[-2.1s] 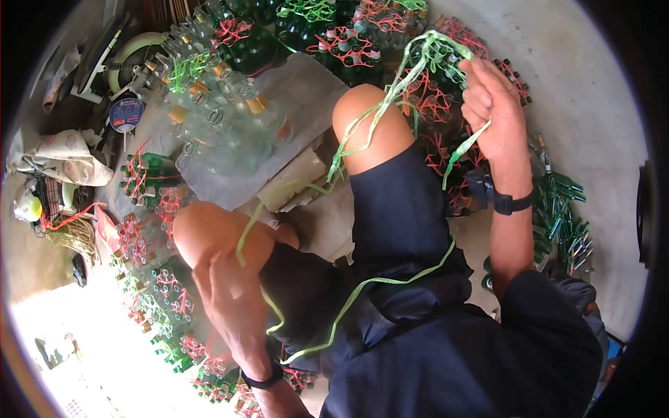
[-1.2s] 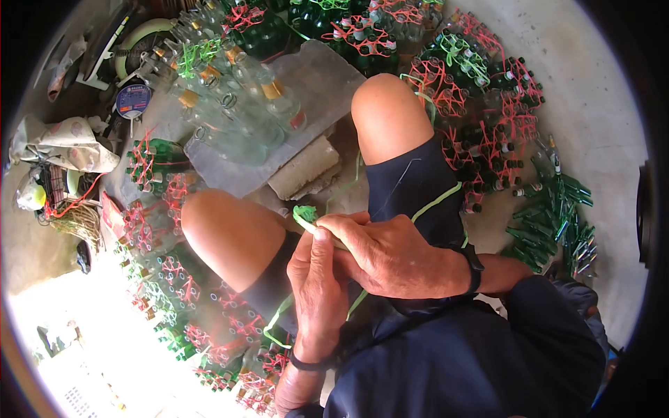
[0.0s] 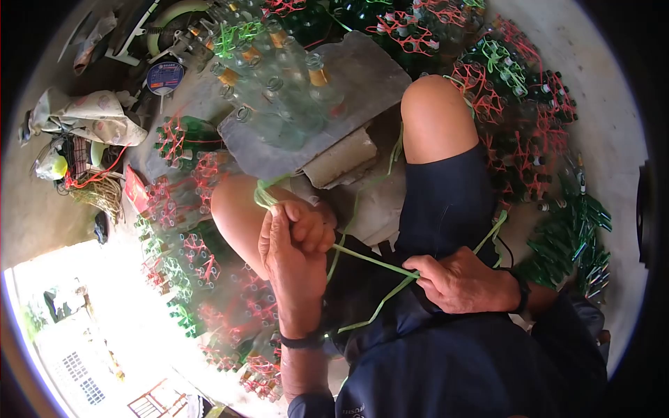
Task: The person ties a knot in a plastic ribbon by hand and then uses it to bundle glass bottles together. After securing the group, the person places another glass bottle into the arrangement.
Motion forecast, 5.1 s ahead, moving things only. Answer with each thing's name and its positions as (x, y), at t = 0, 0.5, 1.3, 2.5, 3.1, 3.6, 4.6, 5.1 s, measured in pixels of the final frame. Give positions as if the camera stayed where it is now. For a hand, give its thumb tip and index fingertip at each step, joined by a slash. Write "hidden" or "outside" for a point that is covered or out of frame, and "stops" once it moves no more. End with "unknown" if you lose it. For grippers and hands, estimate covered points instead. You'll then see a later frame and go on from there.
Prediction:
green plastic ribbon: (366, 258) (356, 261) (343, 287) (367, 236) (365, 252) (363, 262) (372, 250) (372, 252)
left hand: (275, 206)/(294, 217) (249, 209)/(268, 220) (299, 217)/(318, 237) (346, 225)/(365, 213) (345, 217)/(363, 213) (353, 224)/(366, 222) (354, 225)/(355, 212) (348, 229)/(354, 218)
right hand: (425, 283)/(417, 269) (432, 284)/(429, 276) (404, 229)/(378, 214) (379, 236)/(373, 233) (374, 242)/(373, 239) (371, 263)/(382, 254) (379, 218)/(360, 212) (370, 229)/(364, 215)

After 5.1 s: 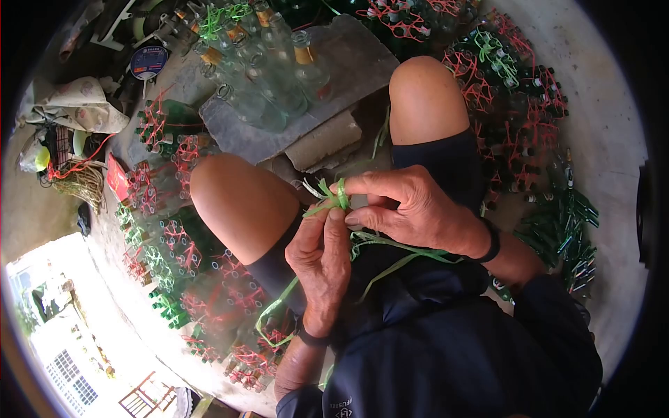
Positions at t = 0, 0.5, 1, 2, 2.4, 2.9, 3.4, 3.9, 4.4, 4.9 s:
green plastic ribbon: (358, 236) (361, 238) (361, 244) (366, 249) (367, 247) (371, 246) (368, 250) (374, 248) (377, 254) (373, 259)
left hand: (331, 211)/(338, 200) (342, 215)/(353, 212) (340, 222)/(355, 218) (344, 216)/(357, 237) (343, 217)/(363, 223) (346, 213)/(369, 224) (344, 215)/(360, 231) (357, 216)/(374, 226) (358, 231)/(372, 243) (357, 234)/(369, 247)
right hand: (355, 211)/(349, 196) (370, 200)/(357, 198) (359, 214)/(354, 204) (364, 210)/(368, 209) (376, 225)/(380, 222) (380, 203)/(378, 203) (372, 213)/(386, 215) (374, 182)/(385, 196) (384, 149)/(396, 166) (393, 144)/(395, 146)

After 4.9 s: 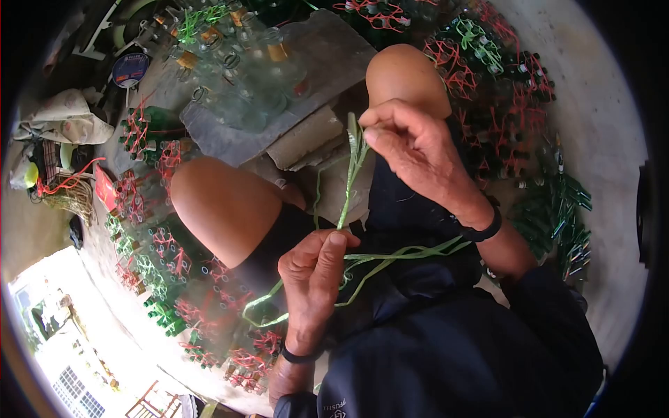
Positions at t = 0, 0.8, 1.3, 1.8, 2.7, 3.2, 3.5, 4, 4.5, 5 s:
green plastic ribbon: (355, 256) (353, 259) (295, 171) (270, 143) (212, 34) (116, 42) (192, 48) (239, 164) (240, 162) (238, 158)
left hand: (337, 231)/(352, 244) (331, 231)/(343, 242) (217, 251)/(237, 260) (134, 276)/(153, 286) (124, 204)/(118, 193) (95, 114)/(101, 101) (168, 103)/(171, 99) (215, 121)/(218, 120) (216, 118)/(223, 127) (209, 106)/(217, 115)
right hand: (370, 136)/(372, 137) (367, 199)/(369, 196) (453, 39)/(447, 41) (487, 46)/(481, 48) outside outside outside/(302, 1) (339, 41)/(341, 45) (337, 63)/(338, 64) (351, 61)/(345, 61)

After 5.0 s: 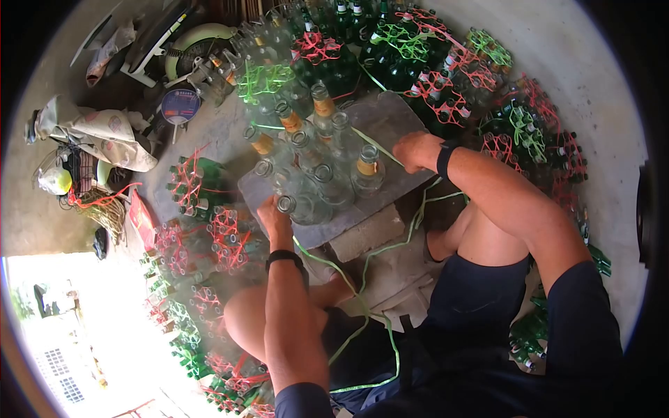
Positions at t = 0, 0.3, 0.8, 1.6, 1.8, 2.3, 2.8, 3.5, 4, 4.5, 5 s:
green plastic ribbon: (305, 252) (305, 251) (311, 268) (326, 228) (335, 226) (356, 218) (366, 211) (373, 205) stops
left hand: (277, 190)/(284, 201) (278, 189)/(283, 200) (284, 209)/(291, 215) (343, 229)/(351, 227) (356, 224)/(363, 222) (380, 211)/(386, 214) (386, 201)/(392, 206) (389, 200)/(391, 200) (389, 201)/(389, 199) (389, 206)/(384, 197) (391, 207)/(386, 201)
right hand: (421, 165)/(414, 162) (418, 164)/(414, 160) (409, 174)/(404, 170) (407, 185)/(403, 181) (403, 187)/(404, 185) (406, 194)/(406, 193) (410, 212)/(415, 217) (418, 221)/(423, 219) (398, 212)/(391, 212) (398, 200)/(395, 204) (387, 199)/(394, 201)

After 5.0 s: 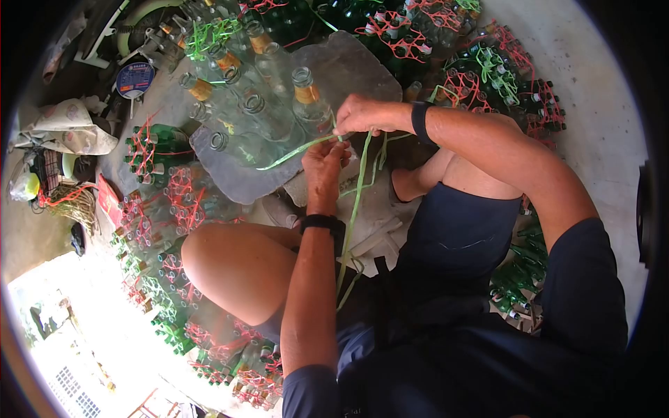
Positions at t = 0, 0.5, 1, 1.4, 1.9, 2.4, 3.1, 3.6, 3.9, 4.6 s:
left hand: (343, 142)/(339, 137) (333, 142)/(330, 139) (333, 139)/(328, 134) (327, 135)/(323, 131) (321, 135)/(322, 137) (331, 143)/(338, 146) (317, 142)/(323, 147) (328, 140)/(331, 139) (334, 143)/(338, 143) (345, 144)/(350, 148)
right hand: (337, 133)/(346, 134) (338, 133)/(345, 134) (339, 134)/(347, 134) (343, 135)/(348, 135) (344, 133)/(353, 133) (343, 132)/(352, 132) (341, 106)/(341, 106) (345, 109)/(339, 110) (342, 116)/(341, 120) (336, 139)/(343, 136)

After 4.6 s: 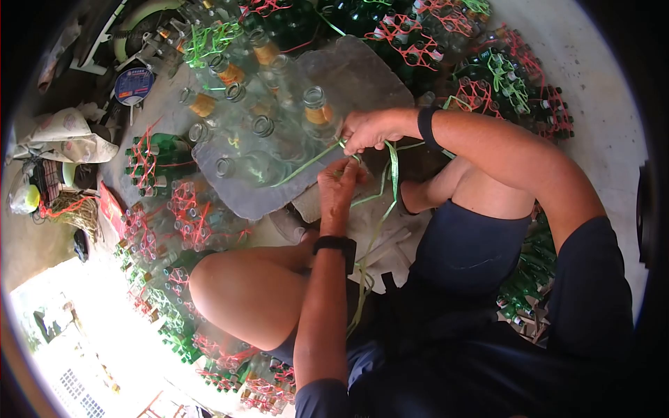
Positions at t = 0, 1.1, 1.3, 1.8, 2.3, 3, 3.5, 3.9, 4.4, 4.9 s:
left hand: (356, 160)/(361, 163) (339, 144)/(346, 149) (339, 144)/(345, 150) (336, 147)/(338, 152) (336, 148)/(338, 155) (335, 145)/(337, 154) (337, 141)/(340, 150) (338, 144)/(347, 152) (343, 144)/(352, 145) (344, 144)/(347, 147)
right hand: (347, 155)/(354, 152) (353, 128)/(366, 130) (352, 127)/(365, 126) (349, 119)/(358, 117) (349, 117)/(358, 114) (352, 114)/(360, 112) (351, 107)/(356, 106) (359, 116)/(369, 114) (393, 168)/(397, 171) (370, 141)/(353, 136)

